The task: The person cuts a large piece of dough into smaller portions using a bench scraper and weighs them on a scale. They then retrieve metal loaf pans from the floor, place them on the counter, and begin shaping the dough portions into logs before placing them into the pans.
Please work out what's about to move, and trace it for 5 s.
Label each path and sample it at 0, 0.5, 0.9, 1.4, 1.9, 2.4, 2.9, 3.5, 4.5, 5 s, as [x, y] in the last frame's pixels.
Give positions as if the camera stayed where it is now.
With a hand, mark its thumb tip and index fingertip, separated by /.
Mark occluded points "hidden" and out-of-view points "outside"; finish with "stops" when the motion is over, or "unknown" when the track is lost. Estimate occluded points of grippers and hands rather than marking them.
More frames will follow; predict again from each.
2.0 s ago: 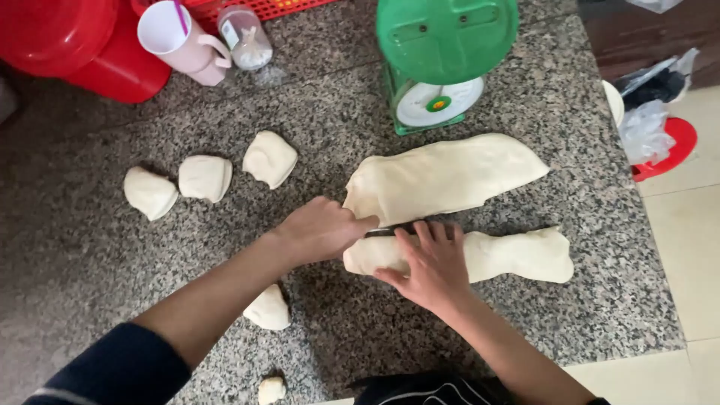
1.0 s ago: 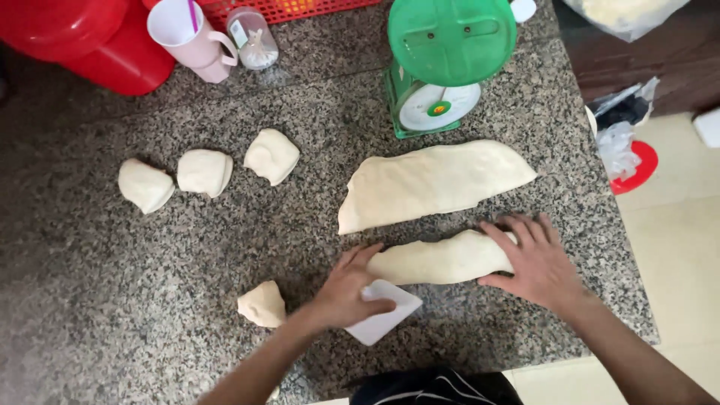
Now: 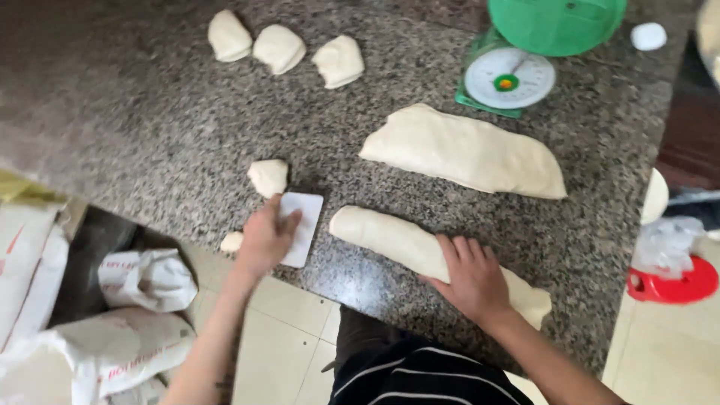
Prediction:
white plastic bench scraper: [298, 228] [327, 191] [321, 195] [402, 234] [409, 202] [347, 257] [345, 241] [344, 243] [330, 253] [341, 232]
narrow dough strip: [433, 256] [449, 262] [447, 263] [458, 263] [464, 265] stops
rounded dough portion: hidden hidden hidden hidden hidden [352, 218] [507, 41] [551, 8] [565, 13] [565, 13]
left hand: [300, 215]/[281, 202] [327, 204]/[322, 201] [319, 220]/[318, 207] [390, 262]/[393, 241] [403, 224]/[405, 214] [334, 283]/[337, 270] [335, 266]/[335, 241] [334, 265]/[334, 252] [323, 279]/[323, 266] [330, 258]/[333, 234]
right hand: [428, 279]/[440, 239] [379, 255]/[398, 214] [383, 261]/[402, 213] [401, 256]/[399, 227] [394, 255]/[399, 224] [352, 248]/[331, 202] [491, 70]/[515, 2] [527, 38]/outside [360, 162]/[376, 137] [675, 46]/outside

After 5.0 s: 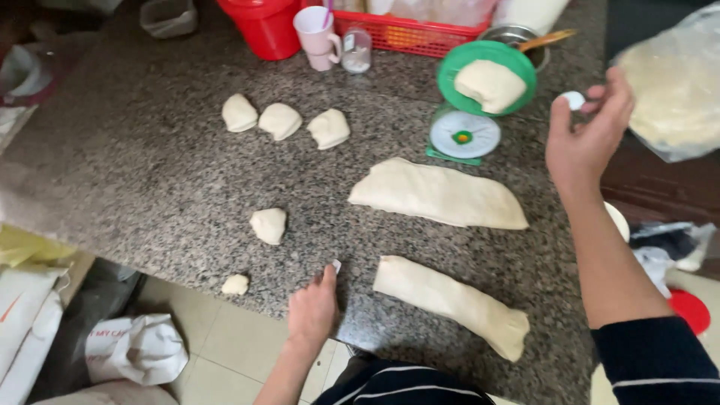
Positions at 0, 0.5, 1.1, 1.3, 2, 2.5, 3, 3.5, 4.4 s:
white plastic bench scraper: [335, 269] [345, 279] [321, 299] [312, 280] [304, 231] [314, 232] [293, 292] [296, 295] [376, 267]
narrow dough strip: [453, 300] [453, 300] [453, 300] [453, 300] [453, 300] [453, 300] [453, 300] [453, 300] [439, 290]
rounded dough portion: [491, 84] [491, 84] [474, 70] [387, 118] [331, 248] [336, 254] [322, 251] [193, 121] [214, 153]
left hand: [326, 294]/[328, 272] [334, 301]/[337, 286] [317, 327]/[315, 313] [305, 303]/[306, 291] [302, 255]/[300, 248] [310, 252]/[311, 244] [289, 311]/[286, 298] [288, 325]/[289, 308] [373, 286]/[368, 268]
right hand: [565, 98]/[612, 68] [536, 113]/[574, 87] [452, 82]/[490, 52] [363, 133]/[394, 91] [311, 256]/[322, 242] [325, 266]/[323, 242] [293, 240]/[306, 230] [155, 136]/[188, 100] [421, 314]/[434, 265]

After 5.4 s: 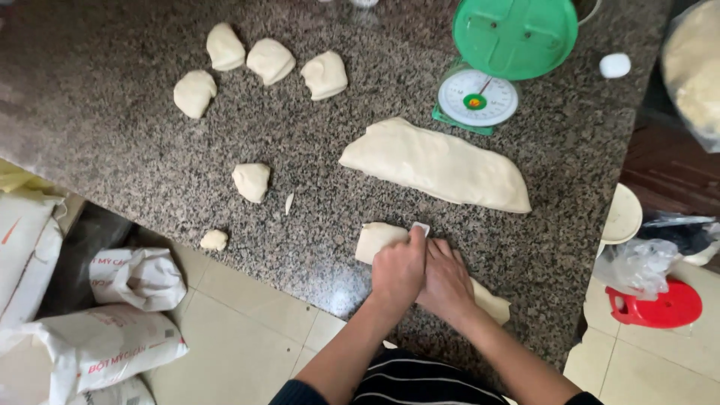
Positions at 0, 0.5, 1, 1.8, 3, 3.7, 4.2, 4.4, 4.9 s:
white plastic bench scraper: [421, 231] [353, 275] [349, 251] [343, 252] [304, 268] [308, 263] [306, 264] stops
narrow dough strip: [433, 270] [452, 293] stops
notched dough portion: hidden [375, 243] [486, 69] [524, 49] [516, 48] [516, 48] [518, 46] [484, 13] [226, 26]
left hand: [416, 250]/[417, 238] [339, 303]/[343, 283] [327, 276]/[339, 245] [329, 272]/[334, 254] [297, 289]/[298, 279] [303, 282]/[299, 270] [304, 290]/[300, 277] stops
right hand: [409, 282]/[411, 248] [372, 274]/[363, 221] [471, 103]/[503, 18] [531, 54]/outside [306, 210]/[286, 201] [561, 2]/[551, 37] [507, 40]/[533, 38] [476, 20]/outside [200, 21]/outside

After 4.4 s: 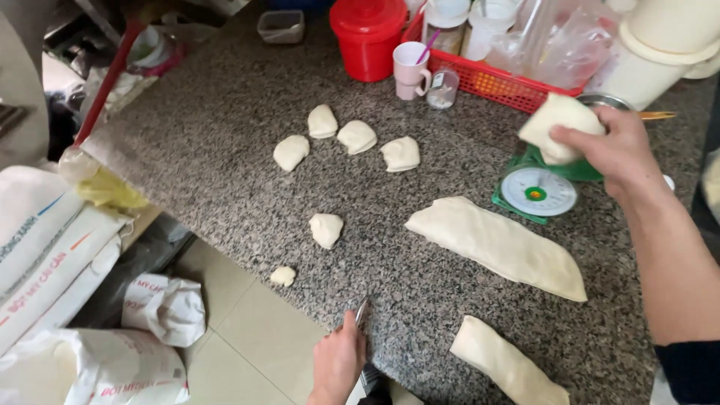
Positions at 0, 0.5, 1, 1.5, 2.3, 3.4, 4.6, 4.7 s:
white plastic bench scraper: [362, 312] [360, 315] [359, 312] [381, 306] [389, 296] [446, 312] [379, 305] [379, 305]
narrow dough strip: [509, 364] [509, 364] [509, 364] [496, 355] [431, 320] [425, 311] [453, 351] [453, 351]
notched dough portion: [559, 127] [353, 108] [328, 168] stops
rectangular dough portion: hidden hidden hidden hidden hidden hidden [512, 178] [558, 143]
left hand: [357, 337]/[352, 330] [358, 334]/[352, 328] [356, 328]/[350, 316] [368, 325]/[371, 312] [385, 317]/[385, 302] [428, 333]/[437, 321] [363, 325]/[371, 316] [364, 326]/[370, 315]
right hand: [553, 131]/[567, 119] [350, 104]/[368, 87] [425, 288]/[457, 261] [477, 373]/[502, 338] [423, 351]/[442, 309] [435, 333]/[434, 316] [498, 200]/[519, 156] [541, 163]/[571, 108]

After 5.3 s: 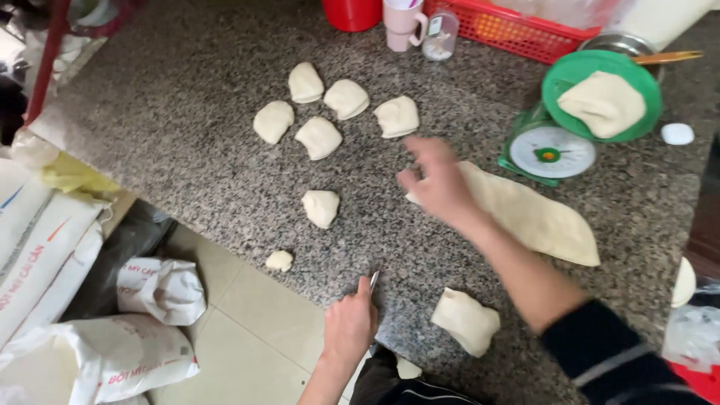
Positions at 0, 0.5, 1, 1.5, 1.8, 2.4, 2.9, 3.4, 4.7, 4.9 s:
white plastic bench scraper: [374, 283] [354, 288] [359, 285] [420, 256] [421, 257] [422, 270] [410, 286] [408, 289] stops
rectangular dough portion: [603, 104] [603, 104] [603, 104] [603, 104] [603, 104] [603, 104] [603, 104] [603, 104] [582, 101] [582, 66]
small irregular dough lump: [321, 207] [329, 217] [400, 258] [397, 252] [397, 249] [400, 257] stops
left hand: [364, 306]/[364, 294] [351, 309]/[347, 291] [352, 303]/[351, 285] [417, 284]/[414, 267] [418, 286]/[417, 266] [409, 289]/[412, 275] [400, 302]/[400, 280] [397, 306]/[399, 293] stops
right hand: [401, 172]/[406, 140] [325, 218]/[335, 207] [411, 279]/[416, 249] [411, 275]/[416, 263] [415, 279]/[418, 270] [621, 133]/[650, 92] [682, 101]/[697, 69] [647, 88]/[647, 77] [576, 70]/[610, 85] [614, 15]/[578, 25]

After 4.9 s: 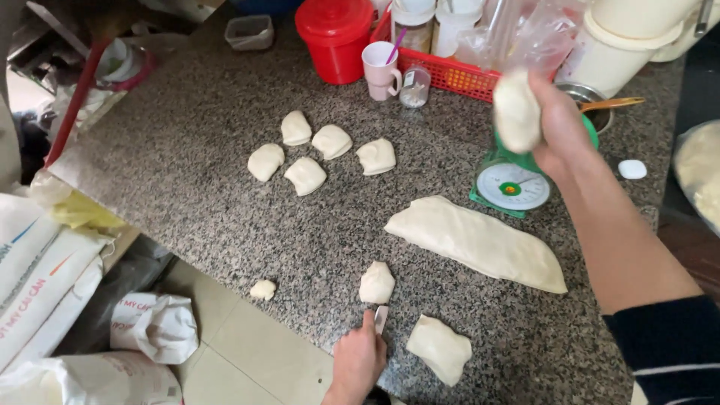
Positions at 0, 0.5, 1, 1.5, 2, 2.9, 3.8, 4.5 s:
white plastic bench scraper: [381, 320] [380, 322] [379, 326] [382, 327] [400, 301] [460, 308] [396, 322] [394, 324]
narrow dough strip: [439, 349] [439, 349] [439, 349] [421, 312] [426, 322] [420, 313] [519, 173] [545, 151]
rectangular dough portion: [516, 110] [353, 180] [351, 203] stops
left hand: [376, 335]/[373, 322] [376, 339]/[373, 326] [373, 343]/[368, 322] [379, 346]/[372, 328] [394, 329]/[393, 311] [451, 324]/[449, 314] [381, 346]/[385, 322] [379, 343]/[383, 327]
right hand: [533, 70]/[509, 78] [349, 188]/[374, 155] [427, 335]/[449, 298] [412, 326]/[426, 297] [437, 352]/[451, 327] [444, 358]/[444, 330] [506, 193]/[531, 135] [539, 161]/[568, 116]

